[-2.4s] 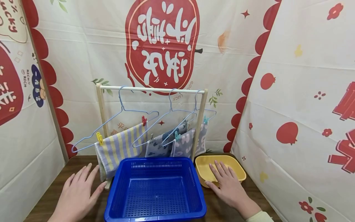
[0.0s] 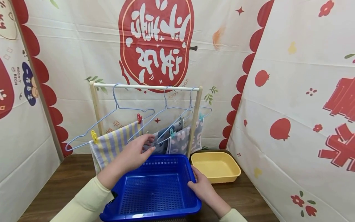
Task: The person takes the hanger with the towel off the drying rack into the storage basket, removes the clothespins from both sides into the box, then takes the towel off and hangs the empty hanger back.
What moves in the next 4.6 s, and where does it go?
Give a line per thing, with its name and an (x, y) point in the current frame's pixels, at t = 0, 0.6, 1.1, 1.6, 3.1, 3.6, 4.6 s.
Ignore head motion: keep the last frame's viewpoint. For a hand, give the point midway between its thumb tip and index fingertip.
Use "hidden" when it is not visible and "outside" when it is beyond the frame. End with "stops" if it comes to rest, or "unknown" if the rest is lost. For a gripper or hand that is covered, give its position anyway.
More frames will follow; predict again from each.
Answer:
light blue wire hanger: (189, 115) (189, 115) (188, 114) (188, 114) (179, 104) (177, 104) (172, 105)
gray towel with pink letters: (183, 141) (183, 141) (183, 140) (183, 140) (177, 137) (174, 137) (170, 137)
teal clothespin: (201, 118) (201, 118) (201, 117) (201, 118) hidden hidden (190, 113)
teal clothespin: (172, 134) (172, 134) (172, 133) (172, 133) (163, 131) (160, 131) (152, 131)
left hand: (162, 143) (173, 134) (177, 128) (179, 126) (166, 121) (164, 121) (154, 121)

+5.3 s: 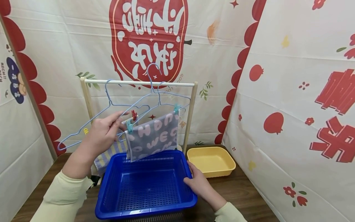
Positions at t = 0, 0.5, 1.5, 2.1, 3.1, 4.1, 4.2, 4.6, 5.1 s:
light blue wire hanger: (154, 99) (148, 101) (154, 123) (155, 135) (155, 145) stops
gray towel with pink letters: (153, 137) (151, 144) (151, 163) (153, 173) (153, 181) stops
teal clothespin: (176, 109) (175, 112) (177, 135) (178, 146) (178, 155) (178, 159) stops
teal clothespin: (130, 127) (123, 130) (125, 148) (128, 158) (128, 168) stops
left hand: (131, 116) (124, 119) (126, 141) (128, 152) (129, 163) stops
right hand: (192, 170) (192, 170) (192, 170) (191, 170) (191, 169) (190, 168) (191, 167) (192, 162) (185, 158)

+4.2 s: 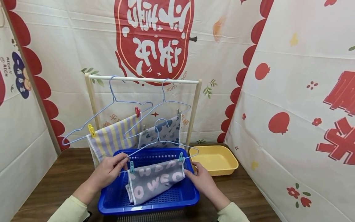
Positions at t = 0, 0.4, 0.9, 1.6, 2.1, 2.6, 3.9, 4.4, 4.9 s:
teal clothespin: (181, 157) (181, 157) (182, 157) (182, 158) (181, 160) (181, 161) (193, 149) (200, 143) (200, 141)
right hand: (194, 166) (195, 160) (188, 156) (187, 157) (188, 159) (188, 159) (201, 146) (207, 138) (203, 141)

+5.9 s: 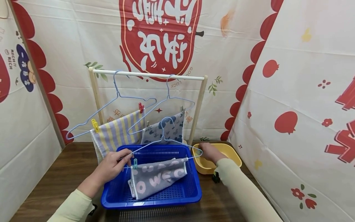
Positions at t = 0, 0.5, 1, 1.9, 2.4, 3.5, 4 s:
right hand: (205, 153) (205, 155) (205, 156) (207, 139) (196, 139) (150, 162) (143, 160)

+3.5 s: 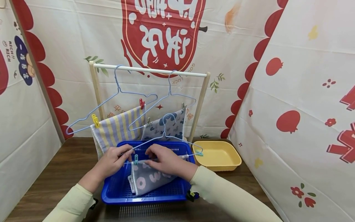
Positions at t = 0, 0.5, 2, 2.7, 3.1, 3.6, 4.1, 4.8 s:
teal clothespin: (136, 159) (137, 159) (137, 158) (142, 154) (147, 151) (156, 149) (170, 142) (195, 130)
right hand: (151, 159) (143, 157) (142, 159) (146, 158) (151, 156) (160, 154) (173, 146) (197, 131)

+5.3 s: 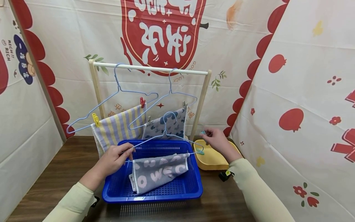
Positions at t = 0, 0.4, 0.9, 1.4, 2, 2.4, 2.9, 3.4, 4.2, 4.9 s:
teal clothespin: (202, 133) (205, 142) (205, 146) (204, 150) stops
right hand: (206, 136) (209, 146) (211, 149) (211, 152) (211, 153) (211, 153) (211, 151) (212, 133) (174, 153) (165, 159)

